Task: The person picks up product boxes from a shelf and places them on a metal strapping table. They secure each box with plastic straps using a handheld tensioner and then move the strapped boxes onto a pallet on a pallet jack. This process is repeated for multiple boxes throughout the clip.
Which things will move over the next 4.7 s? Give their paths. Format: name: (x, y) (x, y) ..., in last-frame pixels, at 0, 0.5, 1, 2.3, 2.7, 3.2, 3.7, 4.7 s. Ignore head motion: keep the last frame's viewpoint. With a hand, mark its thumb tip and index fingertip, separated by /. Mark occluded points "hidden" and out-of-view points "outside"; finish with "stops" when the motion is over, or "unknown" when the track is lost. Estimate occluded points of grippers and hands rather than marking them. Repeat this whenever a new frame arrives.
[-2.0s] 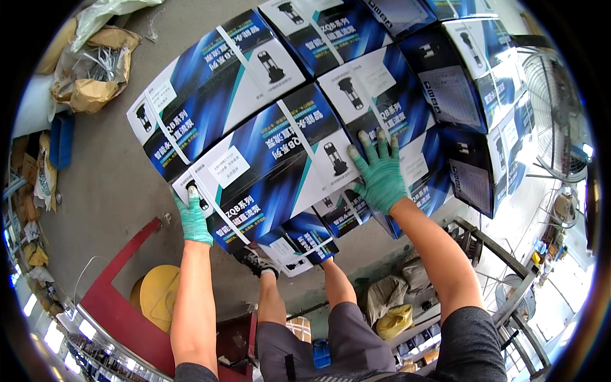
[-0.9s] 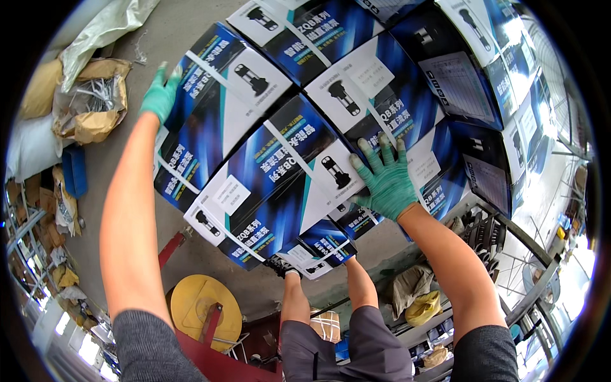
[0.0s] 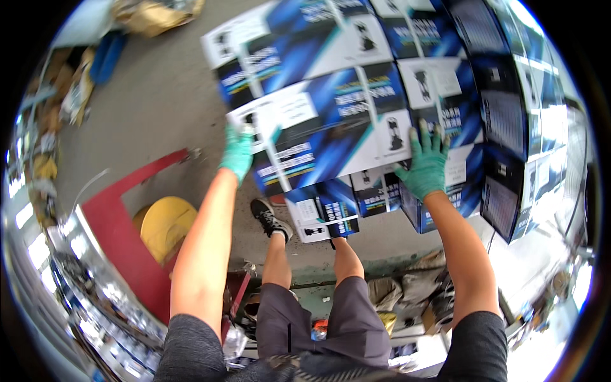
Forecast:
strapping machine with steel top and red body: (119, 244) (119, 244) (119, 244) (138, 256) (129, 260) (128, 250) (114, 277) (110, 254)
strapped blue and white pump box: (320, 129) (307, 219) (307, 219) hidden hidden hidden hidden hidden
left hand: (254, 125)/(247, 116) (259, 349)/(257, 343) (221, 357)/(221, 359) (180, 349)/(190, 345) (160, 343)/(169, 341) (154, 341)/(163, 338) (146, 340)/(149, 342) outside
right hand: (400, 165)/(413, 127) (357, 164)/(356, 166) (268, 238)/(263, 228) (80, 165)/(89, 142) (71, 190)/(77, 168) (73, 185)/(79, 171) (93, 252)/(91, 250) (128, 355)/(138, 356)

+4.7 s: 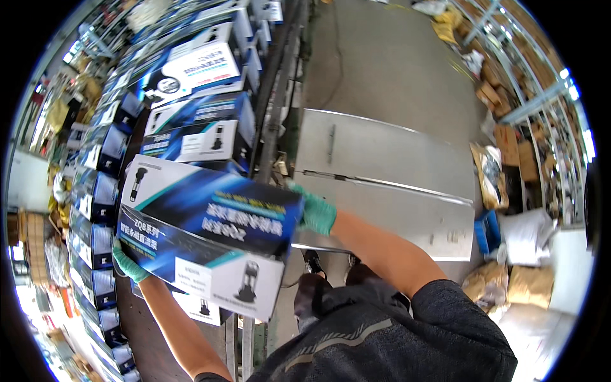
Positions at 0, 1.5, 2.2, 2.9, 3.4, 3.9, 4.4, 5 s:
blue and white pump box: (205, 234) (364, 208) (362, 208) (387, 207) (466, 236) (359, 210) (363, 211) (365, 211)
white plastic strap: hidden hidden hidden (433, 195) (469, 72) (338, 152) (325, 112) (313, 142)
left hand: (116, 237)/(123, 224) (322, 254)/(317, 232) (316, 213)/(313, 195) (355, 238)/(357, 206) (426, 193)/(429, 186) (252, 132)/(256, 123) (267, 122)/(272, 122) (259, 160)/(261, 156)
right hand: (290, 180)/(276, 194) (403, 201)/(398, 196) (440, 210)/(441, 205) (478, 202)/(477, 200) (479, 137)/(487, 133) (399, 161)/(408, 151) (393, 164)/(409, 156) (395, 165)/(410, 154)

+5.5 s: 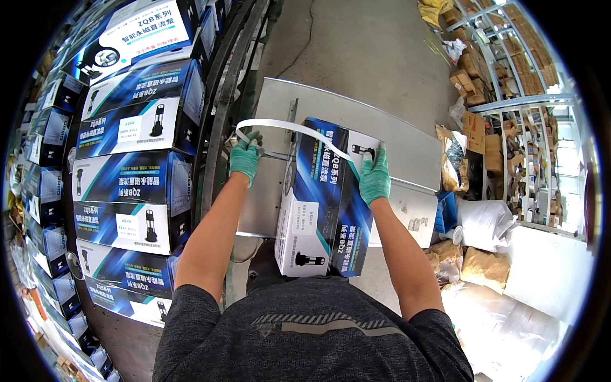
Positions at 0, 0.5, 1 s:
white plastic strap: (286, 125) (294, 107) (325, 151)
left hand: (256, 140)/(259, 132) (268, 141)/(272, 133) (285, 162)/(289, 143)

